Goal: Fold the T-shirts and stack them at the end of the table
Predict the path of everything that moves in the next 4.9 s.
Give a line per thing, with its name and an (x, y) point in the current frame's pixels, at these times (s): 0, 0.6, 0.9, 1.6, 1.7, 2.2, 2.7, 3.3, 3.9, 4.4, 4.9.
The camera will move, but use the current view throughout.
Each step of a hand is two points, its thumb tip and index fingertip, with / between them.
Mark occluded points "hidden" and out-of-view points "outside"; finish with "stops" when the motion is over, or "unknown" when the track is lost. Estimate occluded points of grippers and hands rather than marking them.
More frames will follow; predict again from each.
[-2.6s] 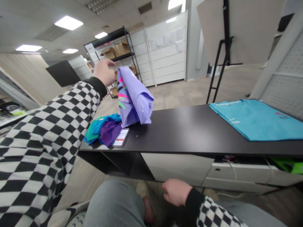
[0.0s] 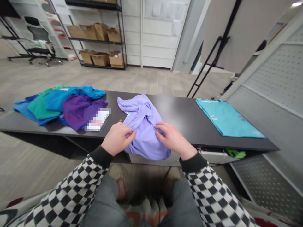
lavender T-shirt: (143, 126) (152, 131) (156, 133) (154, 133) (154, 133) (154, 131) (157, 129) (155, 130) (156, 128) (155, 129) (153, 129)
left hand: (136, 132)/(129, 139) (123, 125)/(123, 127) (152, 127)/(149, 121) (133, 117)/(134, 107) (141, 123)/(140, 114) (148, 117)/(141, 106) (147, 105)/(142, 100) (134, 102)/(126, 97) (160, 106)/(155, 99) (170, 102)/(169, 100) (177, 106)/(176, 101)
right hand: (158, 133)/(154, 128) (173, 124)/(174, 123) (164, 125)/(163, 122) (187, 120)/(188, 111) (174, 125)/(172, 116) (171, 126)/(178, 115) (171, 114)/(176, 107) (182, 109)/(188, 104) (167, 107)/(169, 101) (200, 101)/(198, 101) (200, 108)/(200, 110)

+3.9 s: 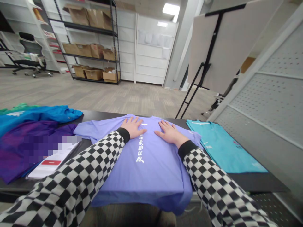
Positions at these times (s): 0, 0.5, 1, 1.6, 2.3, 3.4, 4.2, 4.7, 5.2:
left hand: (147, 129)/(142, 120) (158, 126)/(157, 122) (166, 130)/(165, 123) (164, 129)/(162, 122) (162, 126)/(160, 125) (138, 129)/(137, 122) (178, 142)/(176, 135) (183, 148)/(180, 135) (179, 144)/(177, 134)
right hand: (154, 131)/(158, 122) (190, 125)/(188, 124) (190, 132)/(191, 134) (191, 127)/(192, 127) (190, 131)/(189, 129) (195, 125)/(194, 125) unknown

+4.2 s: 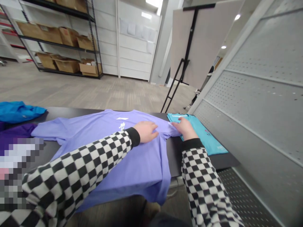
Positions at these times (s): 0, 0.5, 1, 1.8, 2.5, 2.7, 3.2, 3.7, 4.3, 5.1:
pile of purple, blue and green T-shirts: (17, 123) (17, 123) (17, 123) (17, 123) outside outside outside outside outside outside
smartphone with lit screen: (17, 159) (17, 159) (17, 159) (17, 159) (17, 159) (17, 159) (17, 159) (17, 159) (17, 161) outside
left hand: (157, 135)/(156, 129) (162, 140)/(160, 129) (158, 137)/(158, 127) (121, 116)/(122, 114) (29, 127)/(15, 127) (4, 169)/outside outside outside (12, 176)/outside outside

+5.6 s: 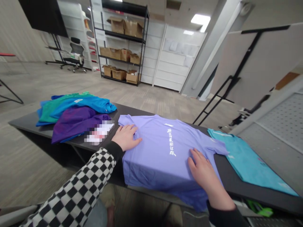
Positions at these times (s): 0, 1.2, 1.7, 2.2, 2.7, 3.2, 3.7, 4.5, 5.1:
left hand: (140, 138)/(137, 128) (130, 127)/(130, 127) (128, 126)/(129, 128) (129, 127)/(129, 129) (122, 126)/(124, 128) (128, 134)/(127, 133) (126, 124)/(128, 123) (133, 139)/(130, 130) (137, 132)/(135, 126)
right hand: (191, 158)/(189, 150) (135, 125)/(134, 123) (138, 122)/(137, 124) (139, 121)/(138, 125) (139, 120)/(139, 123) (139, 122)/(138, 123) (140, 125)/(137, 123) (133, 128)/(137, 120) (145, 121)/(145, 117)

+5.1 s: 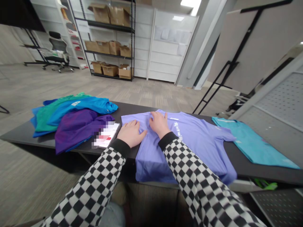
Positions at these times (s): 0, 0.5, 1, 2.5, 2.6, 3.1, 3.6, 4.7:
lavender T-shirt: (180, 146) (179, 146) (179, 146) (175, 150) (174, 149) (172, 148) stops
left hand: (145, 129)/(140, 123) (146, 129)/(140, 122) (145, 128)/(141, 123) (166, 119)/(161, 112) (167, 120)/(160, 111) (167, 119)/(159, 109) (165, 118)/(161, 112) (169, 119)/(162, 111)
right hand: (151, 117)/(149, 113) (148, 118)/(155, 113) (149, 118)/(153, 113) (180, 123)/(180, 115) (181, 123)/(181, 115) (180, 122)/(183, 114) (183, 119)/(183, 114) (181, 121)/(184, 115)

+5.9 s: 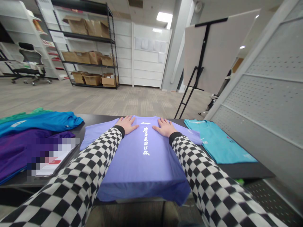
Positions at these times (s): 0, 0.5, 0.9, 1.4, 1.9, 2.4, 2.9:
left hand: (139, 125)/(135, 118) (123, 127)/(120, 124) (123, 130)/(119, 123) (122, 130)/(118, 122) (122, 129)/(118, 123) (117, 160)/(119, 147) (118, 165)/(120, 149)
right hand: (153, 126)/(158, 119) (153, 125)/(157, 119) (182, 133)/(180, 127) (187, 132)/(188, 129) (173, 138)/(172, 129) (185, 171)/(177, 160) (187, 171)/(182, 156)

